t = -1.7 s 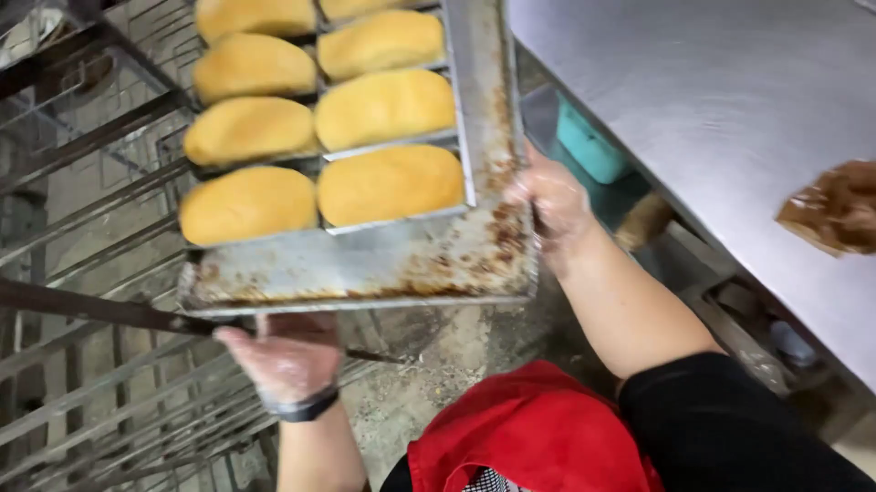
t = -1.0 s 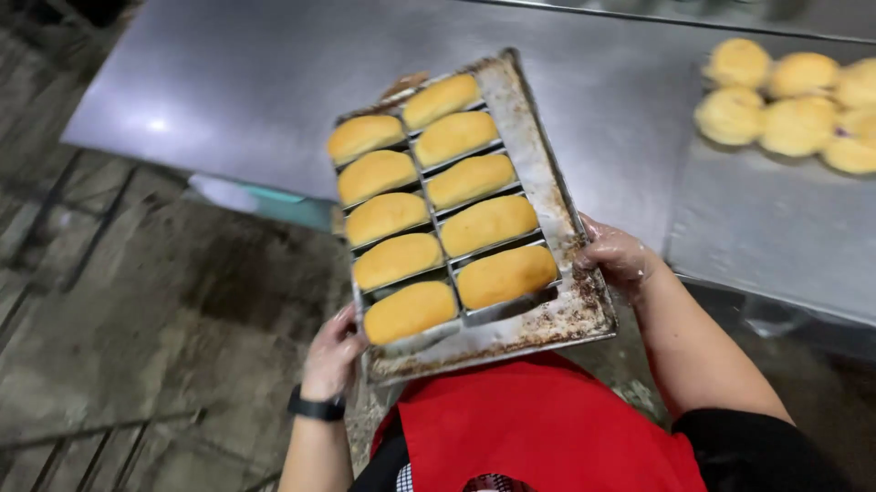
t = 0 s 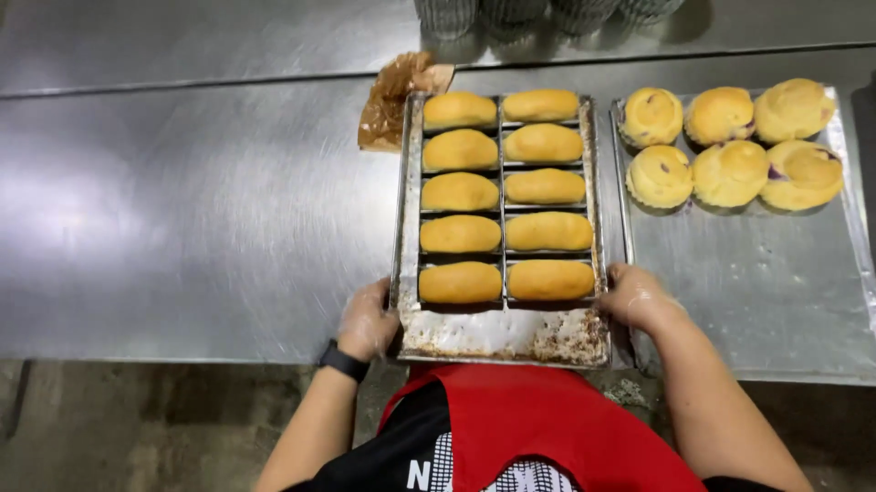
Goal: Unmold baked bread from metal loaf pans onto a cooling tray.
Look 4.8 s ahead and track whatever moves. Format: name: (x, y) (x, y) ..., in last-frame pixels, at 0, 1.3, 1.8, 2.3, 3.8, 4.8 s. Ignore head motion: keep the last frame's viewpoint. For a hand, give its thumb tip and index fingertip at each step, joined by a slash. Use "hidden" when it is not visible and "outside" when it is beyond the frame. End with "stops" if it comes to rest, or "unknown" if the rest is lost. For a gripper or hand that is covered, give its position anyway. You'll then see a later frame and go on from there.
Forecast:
stained metal baking tray: (500, 228) (516, 214) (501, 222) stops
crumpled brown paper: (393, 98) (318, 135) (314, 183) stops
oblong golden bread loaf: (550, 280) (542, 282) (523, 281) (530, 283) (540, 281) (536, 277)
strip of metal loaf pans: (546, 195) (529, 201) stops
left hand: (387, 310)/(392, 280) (327, 159)/(315, 129) (498, 316)/(496, 235) (511, 319)/(506, 264) (525, 290)/(528, 259) (503, 289)/(513, 255)
right hand: (597, 304)/(605, 275) (613, 264)/(623, 259) (528, 299)/(516, 252) (529, 308)/(530, 281) (565, 306)/(554, 264) (560, 299)/(546, 260)

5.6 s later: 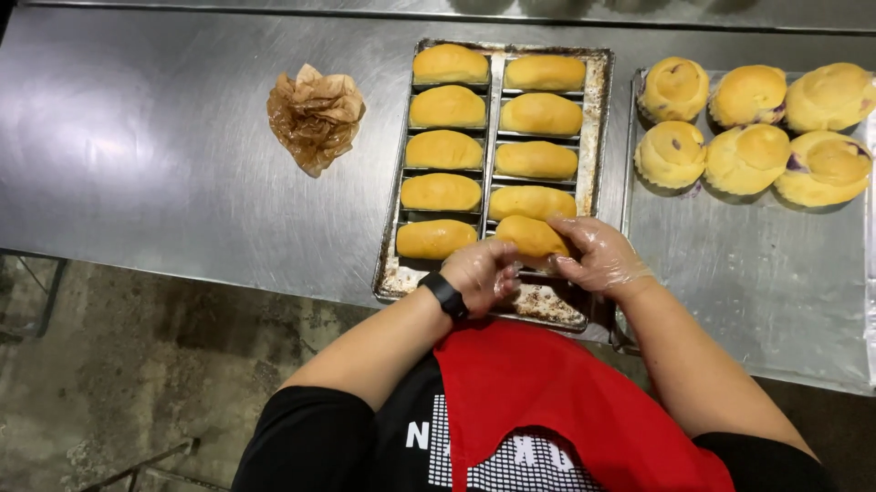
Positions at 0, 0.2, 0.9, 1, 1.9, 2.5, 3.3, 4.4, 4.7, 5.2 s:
oblong golden bread loaf: (532, 238) (531, 238) (545, 243) (544, 242) (542, 244) (565, 218) (683, 214) (673, 227) stops
strip of metal loaf pans: (535, 167) (535, 167) (535, 167) (535, 167) (533, 174) (534, 177) (539, 174) (537, 193) stops
left hand: (512, 246)/(513, 253) (515, 246)/(518, 240) (551, 261)/(560, 255) (554, 259)/(557, 247) (552, 265)/(560, 261) (546, 259)/(562, 254) (571, 235)/(563, 161) (467, 269)/(458, 218) (493, 277)/(486, 237) (490, 273)/(483, 237)
right hand: (556, 258)/(553, 220) (556, 261)/(555, 219) (570, 266)/(565, 221) (571, 269)/(562, 222) (576, 276)/(558, 223) (572, 265)/(573, 198) (671, 236)/(716, 202) (508, 249)/(515, 205) (496, 233)/(506, 191) (516, 248)/(520, 214)

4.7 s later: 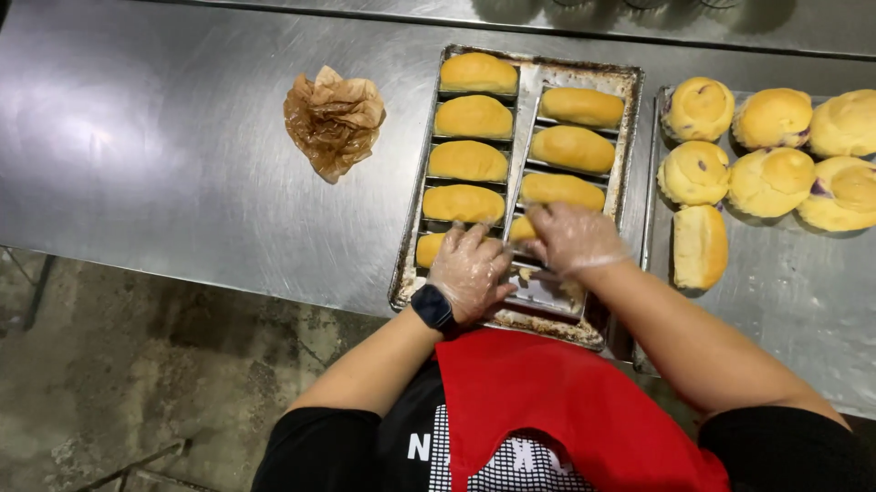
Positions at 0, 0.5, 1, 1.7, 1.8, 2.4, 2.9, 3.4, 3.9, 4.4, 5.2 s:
oblong golden bread loaf: (699, 246) (699, 246) (699, 246) (699, 246) (699, 246) (699, 246) (699, 246) (699, 246) (699, 246) (671, 226) (680, 225)
oblong golden bread loaf: (446, 251) (446, 251) (446, 251) (449, 255) (446, 260) (445, 255) (545, 220) (759, 238) (748, 236) (730, 233) (730, 233)
strip of metal loaf pans: (467, 167) (467, 167) (467, 167) (470, 167) (469, 168) (467, 172) (467, 172) (472, 183) (469, 191) stops
left hand: (516, 289)/(510, 249) (514, 286)/(508, 249) (516, 284)/(512, 253) (422, 272)/(419, 224) (420, 271)/(419, 228) (418, 282)/(416, 237) (416, 286)/(415, 237) (429, 259)/(421, 226) (433, 265)/(421, 209) (415, 268)/(413, 221) (480, 266)/(461, 207)
right hand: (522, 245)/(532, 203) (540, 261)/(546, 227) (571, 252)/(572, 220) (446, 278)/(441, 231) (447, 278)/(433, 231) (451, 269)/(446, 232) (552, 247)/(548, 203) (739, 267)/(794, 245) (724, 255)/(788, 219) (657, 245)/(704, 215) (689, 214)/(735, 190)

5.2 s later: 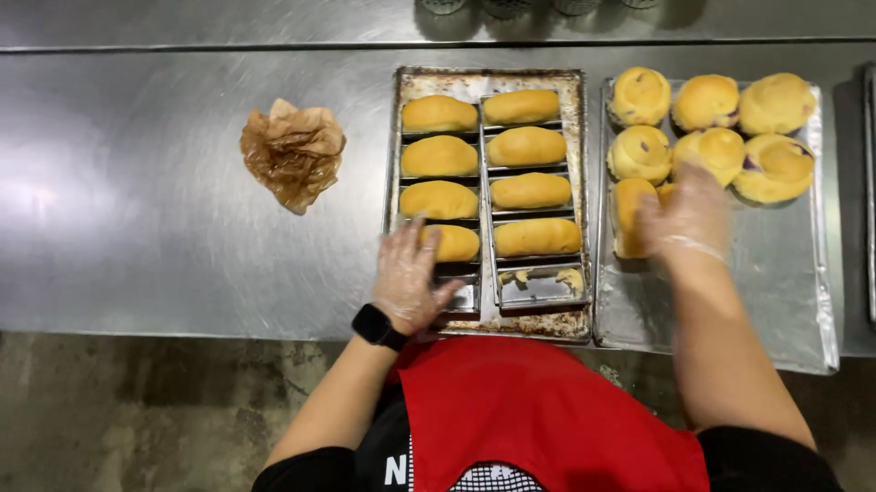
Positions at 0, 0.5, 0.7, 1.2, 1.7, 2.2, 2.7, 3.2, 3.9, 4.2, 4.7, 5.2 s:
strip of metal loaf pans: (531, 198) (526, 222) (527, 219) (525, 225) (527, 226) (526, 225) (529, 225) (519, 225) (519, 225) (519, 225) hidden hidden
left hand: (458, 278)/(431, 223) (488, 295)/(470, 232) (501, 315)/(492, 254) (493, 309)/(488, 247) (486, 313)/(487, 251) (488, 309)/(489, 250) (488, 312)/(488, 250) (493, 308)/(494, 251) (497, 308)/(511, 246) (507, 289)/(520, 242) (824, 429)/(847, 414) outside
right hand: (645, 202)/(681, 174) (511, 245)/(502, 202) (508, 240)/(503, 204) (491, 149)/(496, 118) (497, 141)/(497, 120) (542, 146)/(546, 124) (530, 142)/(553, 132) (503, 133)/(547, 128) (519, 277)/(534, 222) (597, 352)/(611, 309) outside outside

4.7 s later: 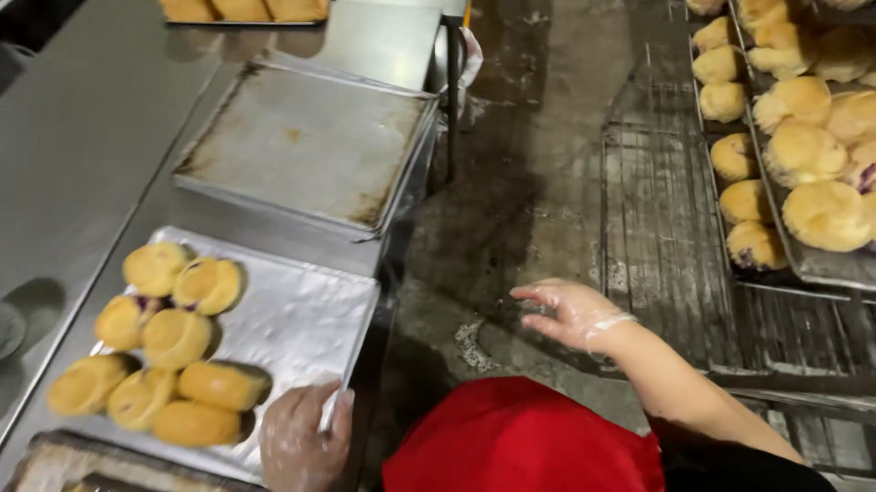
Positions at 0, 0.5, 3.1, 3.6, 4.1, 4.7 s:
left hand: (347, 395)/(332, 380) (337, 175)/(327, 189) outside outside outside outside
right hand: (524, 325)/(513, 296) (553, 157)/(545, 139) outside outside outside outside

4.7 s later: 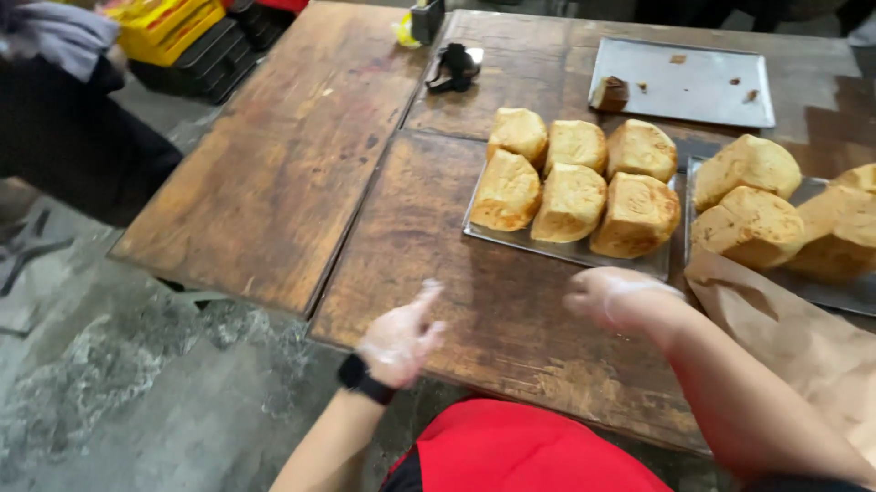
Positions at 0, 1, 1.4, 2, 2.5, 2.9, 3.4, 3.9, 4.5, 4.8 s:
left hand: (440, 327)/(437, 282) (453, 347)/(445, 308) (439, 357)/(425, 319) (404, 392)/(388, 354) (420, 391)/(418, 353) (419, 392)/(416, 356) (420, 388)/(418, 355) (426, 371)/(426, 383) (436, 376)/(431, 402) (437, 396)/(435, 422)
right hand: (578, 302)/(591, 303) (605, 237)/(615, 252) (586, 264)/(579, 266) (586, 255)/(576, 239) (625, 305)/(614, 297) (619, 307)/(610, 300) (618, 320)/(610, 310) (621, 330)/(614, 318) (629, 334)/(619, 323) (617, 336)/(606, 326)

